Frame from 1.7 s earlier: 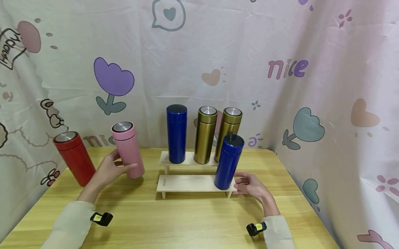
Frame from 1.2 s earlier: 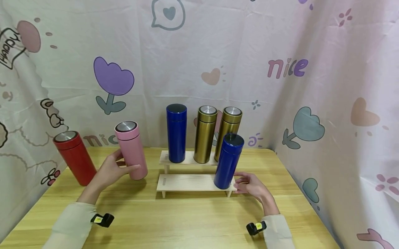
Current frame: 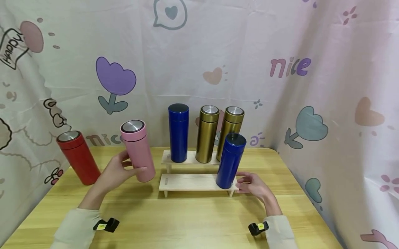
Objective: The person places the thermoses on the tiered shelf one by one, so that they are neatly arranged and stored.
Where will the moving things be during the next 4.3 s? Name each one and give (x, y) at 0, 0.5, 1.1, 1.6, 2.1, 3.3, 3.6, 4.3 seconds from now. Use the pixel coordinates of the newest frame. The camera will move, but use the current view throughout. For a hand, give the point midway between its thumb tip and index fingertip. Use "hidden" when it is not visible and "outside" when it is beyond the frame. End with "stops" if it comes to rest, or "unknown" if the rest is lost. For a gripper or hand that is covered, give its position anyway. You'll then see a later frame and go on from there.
pink thermos: (139, 151) (152, 150) (168, 153) (177, 154) (186, 154) (199, 159) (201, 160) (205, 161)
left hand: (137, 161) (150, 162) (166, 164) (175, 165) (182, 166) (195, 170) (197, 170) (201, 171)

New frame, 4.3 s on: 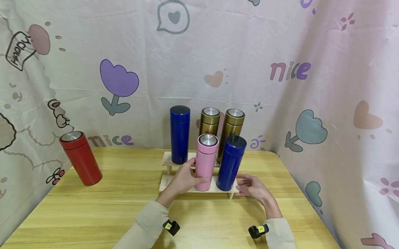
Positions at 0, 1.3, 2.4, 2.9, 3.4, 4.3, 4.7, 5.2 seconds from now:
left hand: (201, 172) (197, 172) (109, 176) (86, 182) (71, 173) (73, 169) (75, 167) (81, 169)

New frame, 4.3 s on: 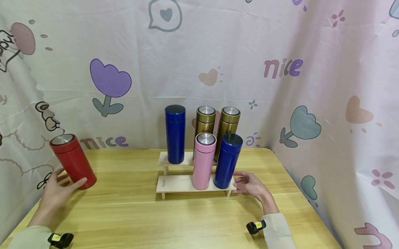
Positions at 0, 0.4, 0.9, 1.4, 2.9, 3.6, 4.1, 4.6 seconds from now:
red thermos: (74, 161) (73, 162) (75, 163) (88, 159) (110, 155) (126, 154) (140, 154) (151, 155)
left hand: (65, 173) (67, 171) (74, 173) (85, 171) (109, 167) (125, 166) (138, 166) (149, 166)

